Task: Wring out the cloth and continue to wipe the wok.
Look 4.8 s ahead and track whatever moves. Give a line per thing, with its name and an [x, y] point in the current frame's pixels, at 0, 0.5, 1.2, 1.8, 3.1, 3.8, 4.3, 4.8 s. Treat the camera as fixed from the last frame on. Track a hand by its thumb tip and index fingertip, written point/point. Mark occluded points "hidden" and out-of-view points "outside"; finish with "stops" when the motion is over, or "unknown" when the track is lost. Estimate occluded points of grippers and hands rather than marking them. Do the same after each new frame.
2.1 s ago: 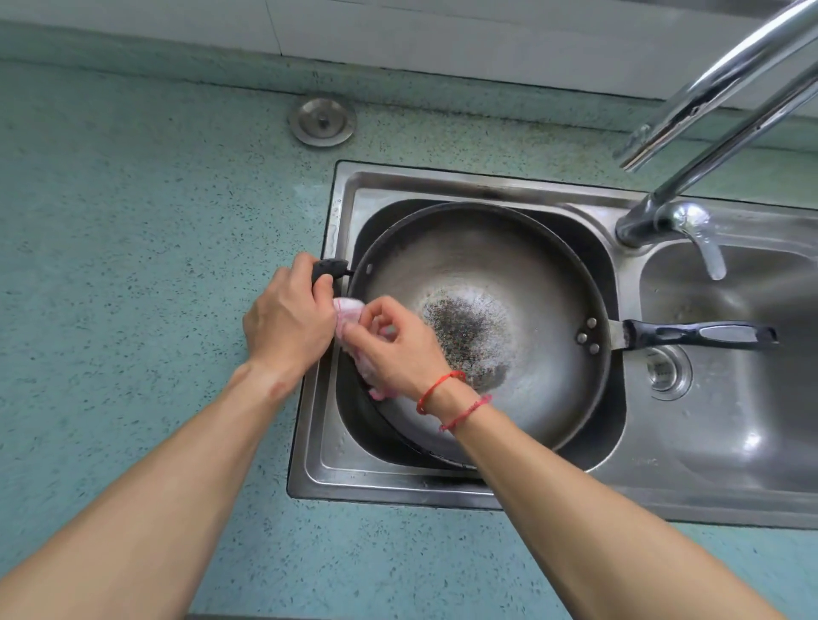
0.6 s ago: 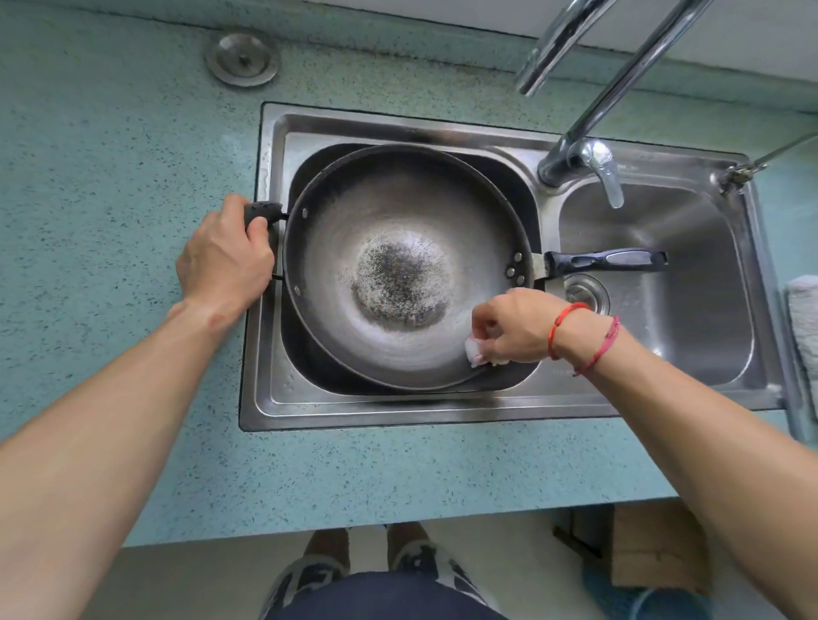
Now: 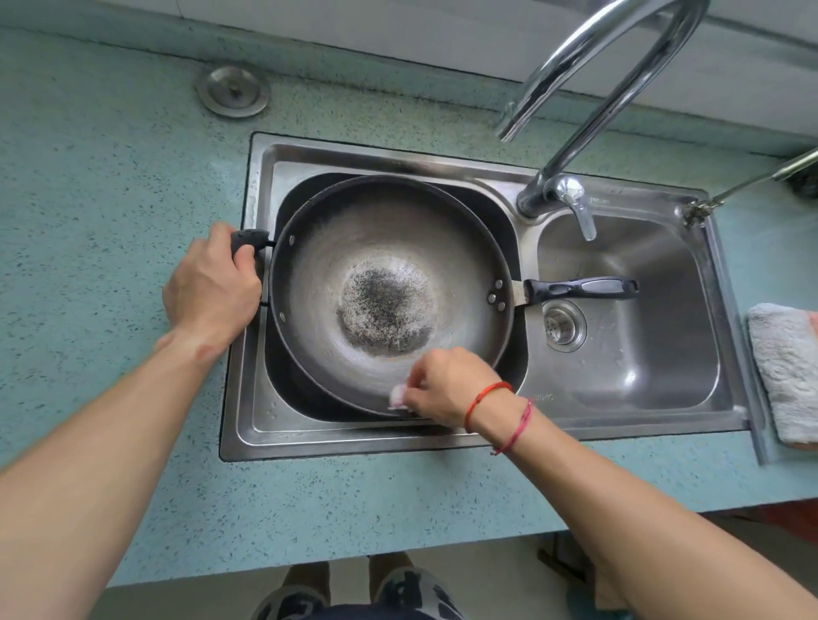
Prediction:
pink-edged white cloth: [400, 396] [488, 275] [365, 183] [309, 246] [440, 232] [325, 360] [316, 242] [436, 331]
right hand: [390, 391]/[415, 394] [494, 280]/[497, 265] [378, 197]/[363, 186] [311, 251]/[320, 233] [446, 220]/[443, 218] [322, 350]/[314, 346] [321, 253]/[317, 246] [435, 311]/[437, 310]

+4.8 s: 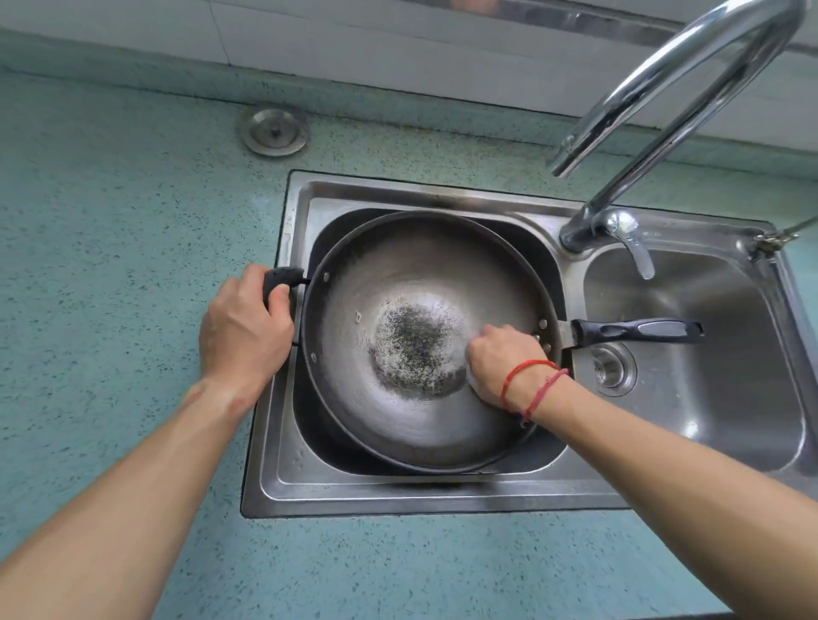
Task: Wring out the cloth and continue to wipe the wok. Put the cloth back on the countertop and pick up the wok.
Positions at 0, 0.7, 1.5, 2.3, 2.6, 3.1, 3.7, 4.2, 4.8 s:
dark metal wok with black handles: [428, 341] [433, 339] [426, 340] [430, 342] [428, 342] [429, 341] [438, 357] stops
pink-edged white cloth: [473, 373] [338, 345] [467, 320] [379, 291] [430, 329] [489, 350] [520, 325] [541, 281] [561, 205]
left hand: [278, 283]/[272, 286] [277, 282]/[272, 284] [279, 281]/[270, 283] [276, 282]/[271, 286] [278, 282]/[271, 286] [277, 279]/[264, 271] [382, 285]/[383, 291] [525, 222]/[502, 252] [483, 92]/[465, 124]
right hand: [473, 351]/[474, 350] [352, 359]/[356, 364] [477, 328]/[471, 303] [383, 302]/[379, 294] [431, 323]/[432, 317] [471, 329]/[485, 317] [544, 340]/[515, 278] [587, 203]/[474, 192] [687, 85]/[673, 67]

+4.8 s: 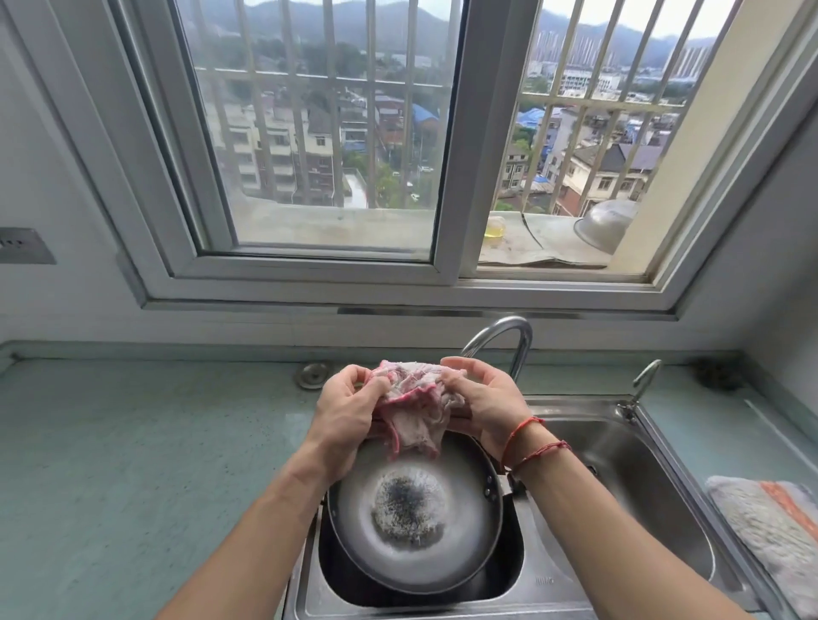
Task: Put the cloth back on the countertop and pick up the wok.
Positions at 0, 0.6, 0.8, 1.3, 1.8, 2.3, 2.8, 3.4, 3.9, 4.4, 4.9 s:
pink-edged white cloth: [414, 403] [416, 376] [422, 380] [402, 380] [396, 387] [397, 393] [388, 398] [320, 414] [309, 432] [294, 425] [282, 413]
left hand: [388, 378]/[384, 386] [412, 359]/[400, 336] [418, 358]/[415, 344] [365, 341]/[380, 350] [348, 335]/[389, 362] [340, 363]/[355, 368] [387, 354]/[407, 376] [298, 413]/[318, 402] [293, 426]/[292, 419] [280, 427]/[271, 408] [269, 406]/[259, 397]
right hand: [437, 371]/[436, 366] [429, 357]/[424, 331] [421, 346]/[416, 326] [419, 388]/[421, 395] [441, 412]/[417, 377] [443, 402]/[424, 383] [403, 345]/[371, 365] [338, 401]/[339, 392] [325, 430]/[325, 418] [306, 426]/[311, 411] [294, 413]/[301, 400]

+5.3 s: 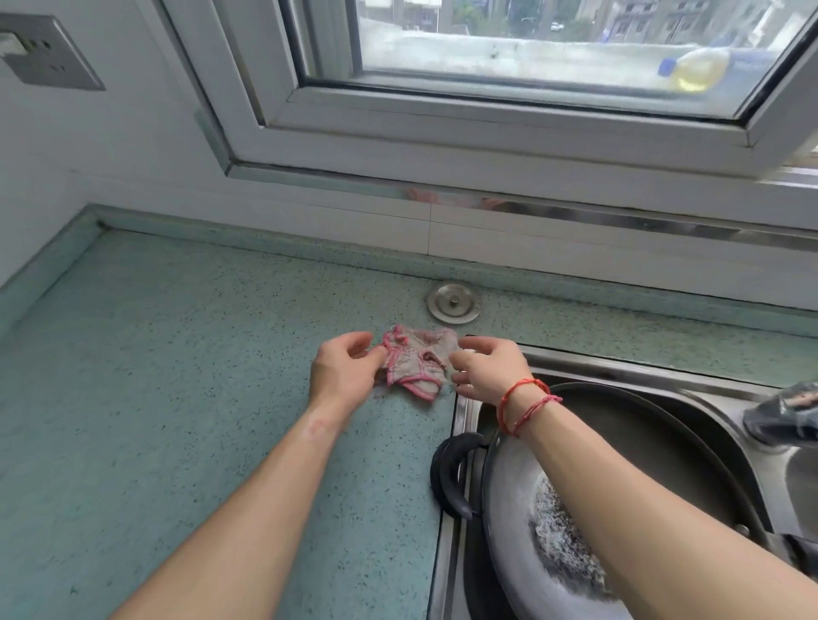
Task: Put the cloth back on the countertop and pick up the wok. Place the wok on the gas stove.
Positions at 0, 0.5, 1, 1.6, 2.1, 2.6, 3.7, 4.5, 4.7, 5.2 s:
dark metal wok with black handles: [611, 518] [611, 518] [611, 518] [599, 524] [590, 520] [620, 559] outside outside hidden hidden
left hand: [382, 348]/[367, 330] [431, 403]/[417, 379] [477, 466]/[456, 440] [463, 464]/[434, 454] [450, 458]/[441, 483] [443, 485]/[439, 510] outside unknown
right hand: [450, 360]/[456, 346] [605, 425]/[606, 402] outside outside outside outside outside outside unknown

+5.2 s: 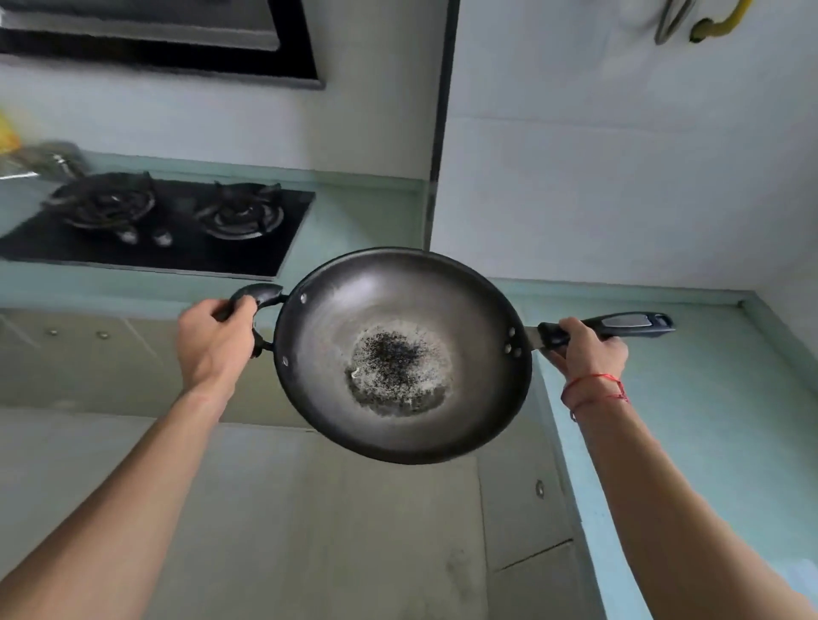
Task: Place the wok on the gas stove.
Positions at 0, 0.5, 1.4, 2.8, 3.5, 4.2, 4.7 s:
dark metal wok with black handles: [403, 355] [262, 379] [150, 333] [171, 197] [212, 170] [220, 175] [221, 177]
left hand: [246, 299]/[245, 327] [41, 375]/[63, 401] outside [73, 164]/[77, 182] [132, 144]/[135, 156] [151, 153]/[147, 162] [152, 153]/[148, 160]
right hand: [559, 324]/[565, 331] [406, 306]/[413, 308] [288, 267]/[296, 268] [270, 183]/[272, 183] [290, 161]/[296, 165] [294, 172]/[301, 174] [294, 172]/[306, 181]

